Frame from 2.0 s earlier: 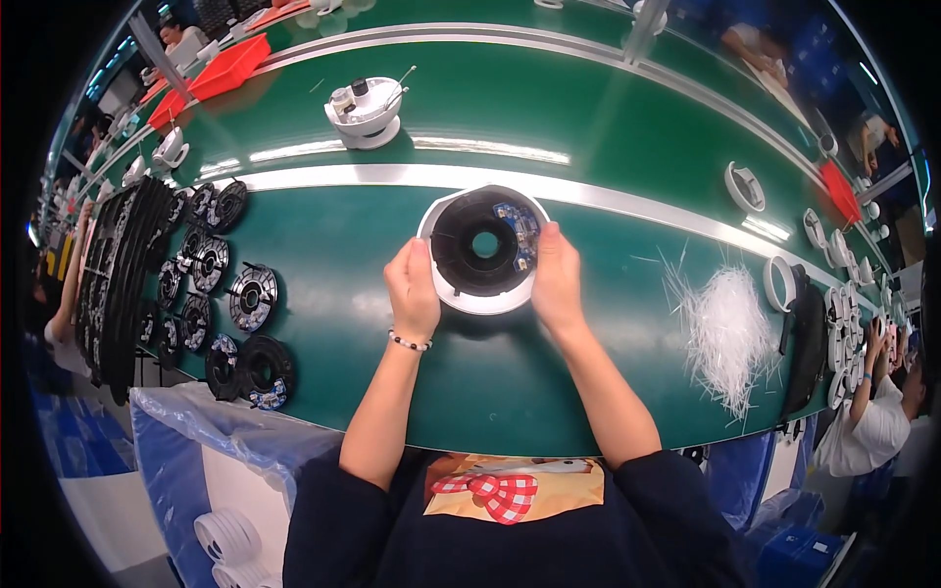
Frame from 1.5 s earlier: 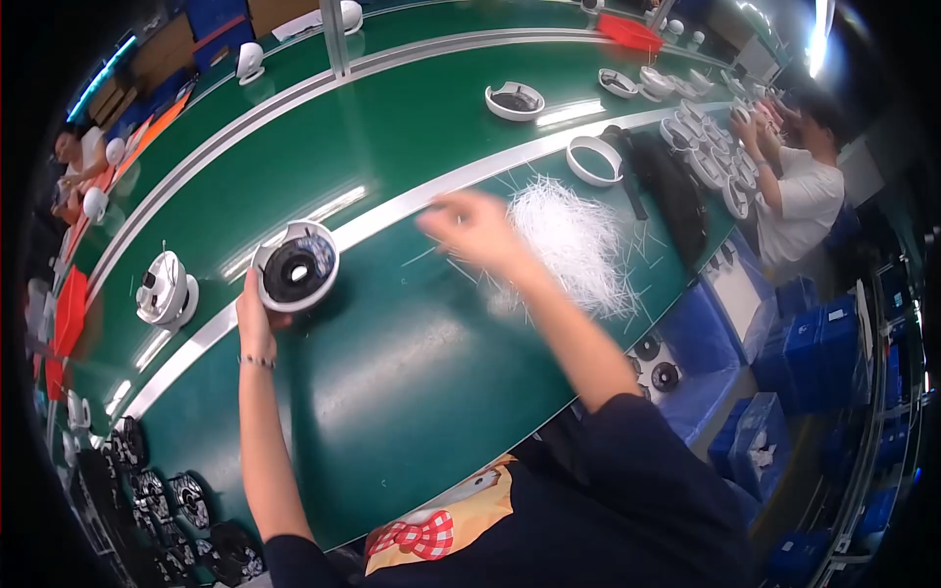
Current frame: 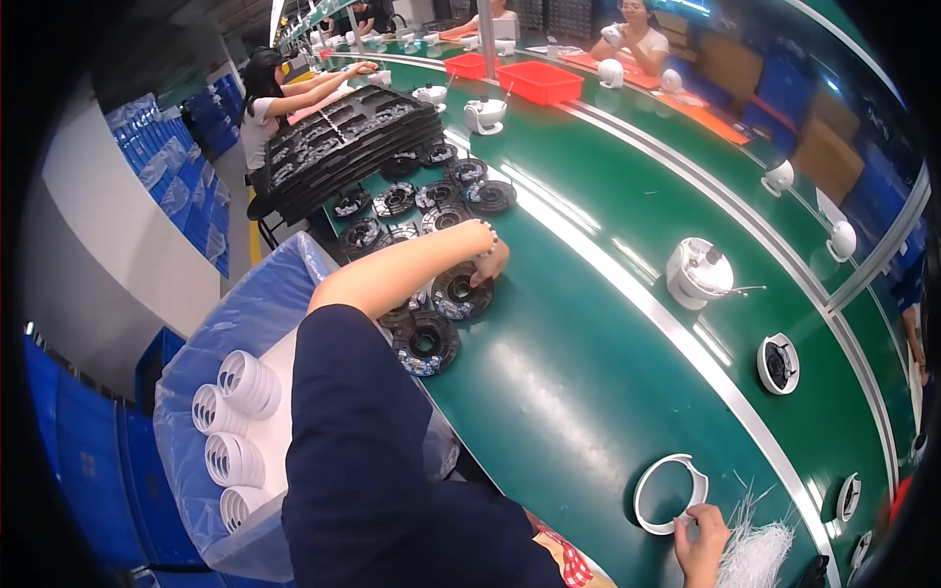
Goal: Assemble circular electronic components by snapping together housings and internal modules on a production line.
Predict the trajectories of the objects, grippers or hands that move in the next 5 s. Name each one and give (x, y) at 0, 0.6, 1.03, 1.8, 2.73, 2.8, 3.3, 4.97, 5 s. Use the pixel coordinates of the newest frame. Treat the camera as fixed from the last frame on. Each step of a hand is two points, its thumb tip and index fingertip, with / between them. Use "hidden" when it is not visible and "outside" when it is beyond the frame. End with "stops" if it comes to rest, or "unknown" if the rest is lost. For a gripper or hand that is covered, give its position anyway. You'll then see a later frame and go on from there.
white ring housing: (670, 494) (638, 486) (637, 492) (675, 438) (640, 415) (637, 414) (638, 414) (650, 466) (648, 468)
black circular module: (462, 291) (694, 276) (712, 368) (660, 425) (640, 419) (638, 418) (638, 415) (663, 447) (663, 449)
left hand: (470, 286)/(484, 278) (678, 266)/(685, 243) (701, 365)/(713, 333) (652, 417)/(678, 389) (629, 361)/(671, 396) (626, 358)/(671, 396) (629, 375)/(666, 396) (656, 482)/(672, 444) (653, 486)/(671, 446)
right hand: (676, 524)/(689, 515) (631, 506)/(683, 448) (596, 522)/(671, 457) (658, 457)/(717, 430) (610, 438)/(702, 403) (608, 438)/(702, 403) (604, 435)/(702, 403) (743, 481)/(711, 463) (738, 490)/(709, 466)

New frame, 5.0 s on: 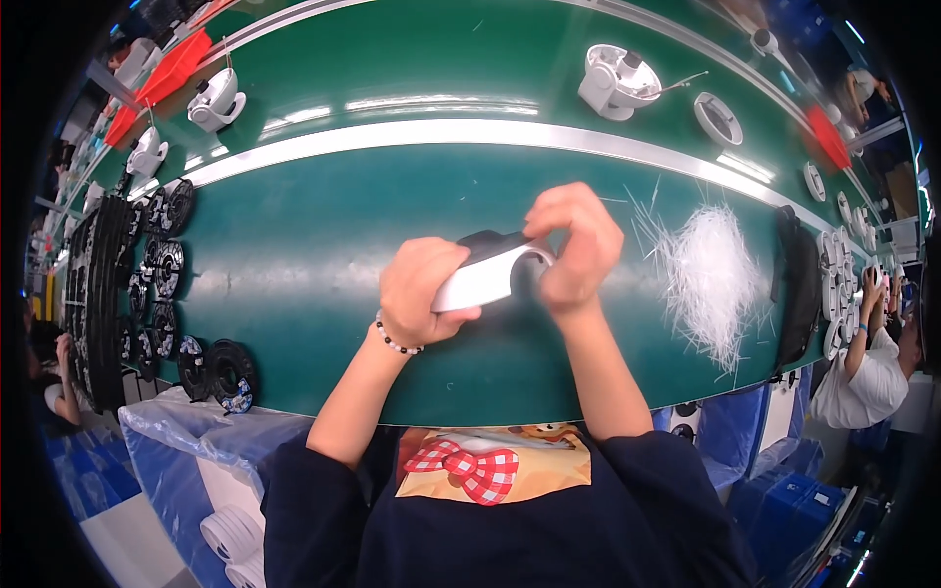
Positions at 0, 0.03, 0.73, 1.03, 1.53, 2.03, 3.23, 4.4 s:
white ring housing: (493, 275) (491, 279) (503, 271) (534, 223) (477, 69) (680, 108) stops
black circular module: (488, 245) (488, 248) (522, 269) (541, 223) (478, 68) (680, 110) stops
stack of white rings: (232, 534) (232, 534) (232, 534) (232, 534) (232, 534) (232, 534) (618, 267) (785, 221)
left hand: (493, 300)/(468, 248) (492, 307)/(466, 252) (516, 277)/(487, 240) (541, 176)/(521, 169) (426, 42)/(409, 67) (182, 507)/(179, 516) (724, 299)/(699, 207) (796, 148)/(793, 138)
right hand: (589, 225)/(538, 227) (591, 242)/(537, 233) (600, 206)/(547, 238) (621, 160)/(587, 163) (539, 210)/(542, 184) (574, 179)/(572, 161) (688, 428)/(712, 272) (836, 296)/(838, 284)

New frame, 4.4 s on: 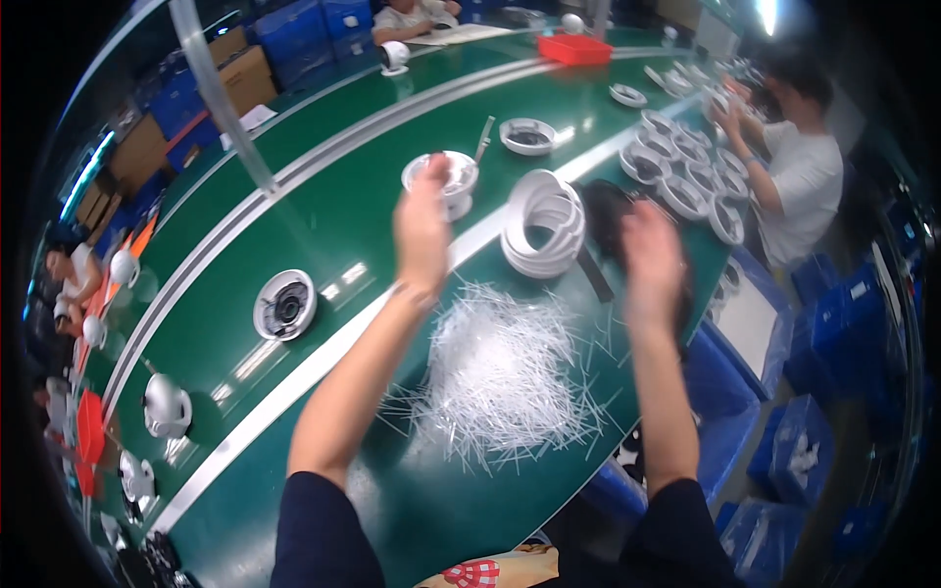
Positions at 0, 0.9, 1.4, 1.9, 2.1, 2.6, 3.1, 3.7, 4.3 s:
stack of white rings: hidden hidden hidden hidden hidden hidden outside outside (609, 350)

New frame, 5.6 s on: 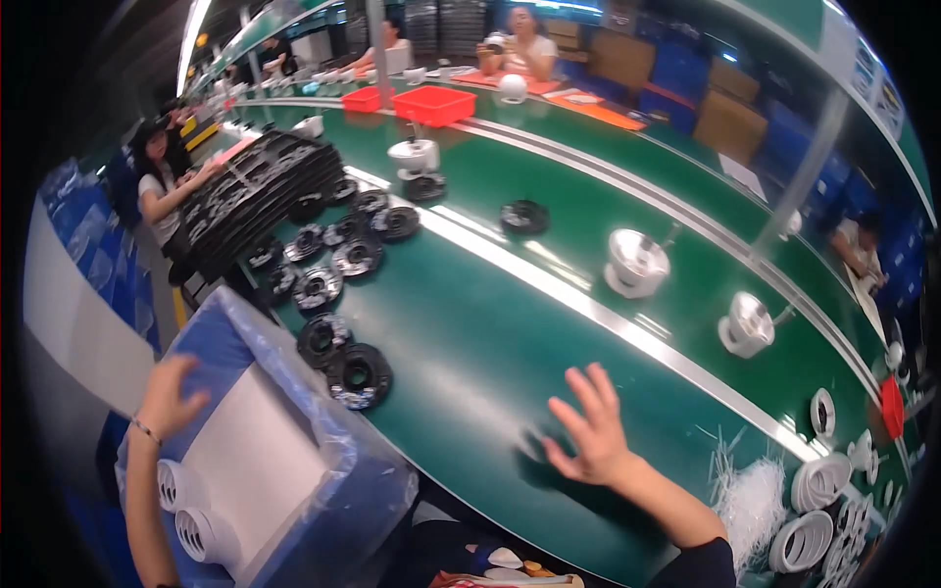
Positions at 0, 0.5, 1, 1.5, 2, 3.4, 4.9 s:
stack of white rings: (176, 485) (176, 485) (180, 475) (192, 460) (576, 381) (778, 585) (778, 585)
stack of white rings: (204, 535) (204, 535) (204, 535) (204, 535) hidden hidden (493, 332)
left hand: (217, 396)/(204, 353) (258, 455)/(226, 421) (217, 479)/(198, 476) (217, 466)/(210, 458) (477, 422)/(497, 332) (760, 385)/(784, 375) (426, 365)/(409, 243)
right hand: (560, 439)/(563, 401) (504, 445)/(478, 411) (496, 447)/(473, 415) (516, 456)/(502, 430) (566, 513)/(644, 419) (714, 538)/(770, 544) (534, 476)/(574, 416)

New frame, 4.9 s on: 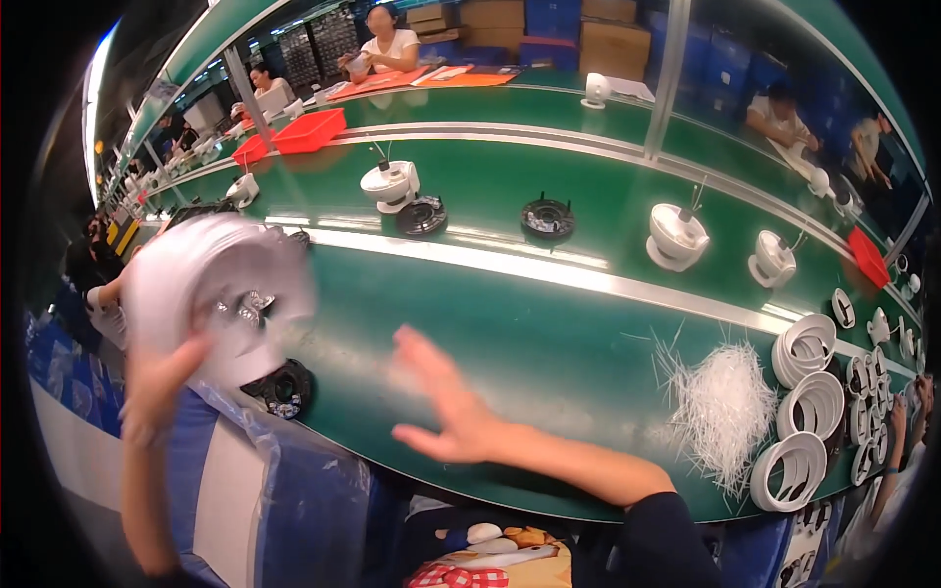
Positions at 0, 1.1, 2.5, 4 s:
stack of white rings: (221, 301) (346, 300) (346, 285) (346, 285)
white ring housing: hidden (344, 280) (649, 381) (509, 314)
black circular module: (547, 220) (547, 220) (608, 247) (494, 314)
left hand: (203, 347)/(193, 266) (342, 302)/(313, 288) (609, 233)/(603, 220) (473, 281)/(522, 290)
right hand: (399, 432)/(398, 358) (349, 249)/(341, 244) (609, 409)/(690, 352) (473, 358)/(547, 272)

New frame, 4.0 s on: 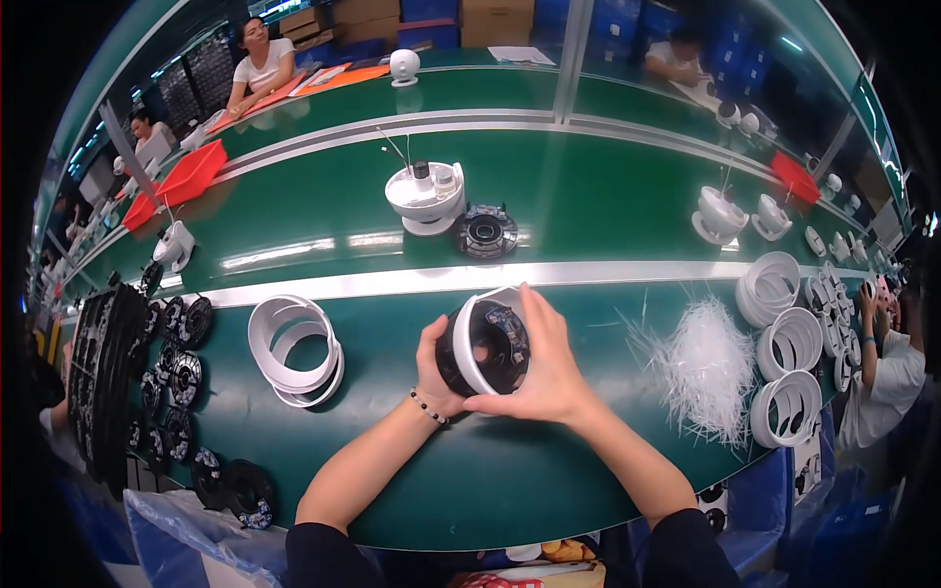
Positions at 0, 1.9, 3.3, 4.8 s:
white ring housing: (496, 343) (452, 261) (580, 228) (580, 228)
black circular module: (482, 350) (453, 265) (580, 230) (580, 230)
black circular module: (487, 232) (487, 232) (523, 385) (500, 371)
white ring housing: hidden hidden (502, 277) (538, 370)
left hand: (444, 313)/(501, 310) (407, 250)/(434, 240) (433, 296)/(449, 210) (458, 329)/(524, 333)
right hand: (471, 404)/(529, 286) (519, 294)/(547, 241) (501, 423)/(578, 304) (541, 422)/(567, 302)

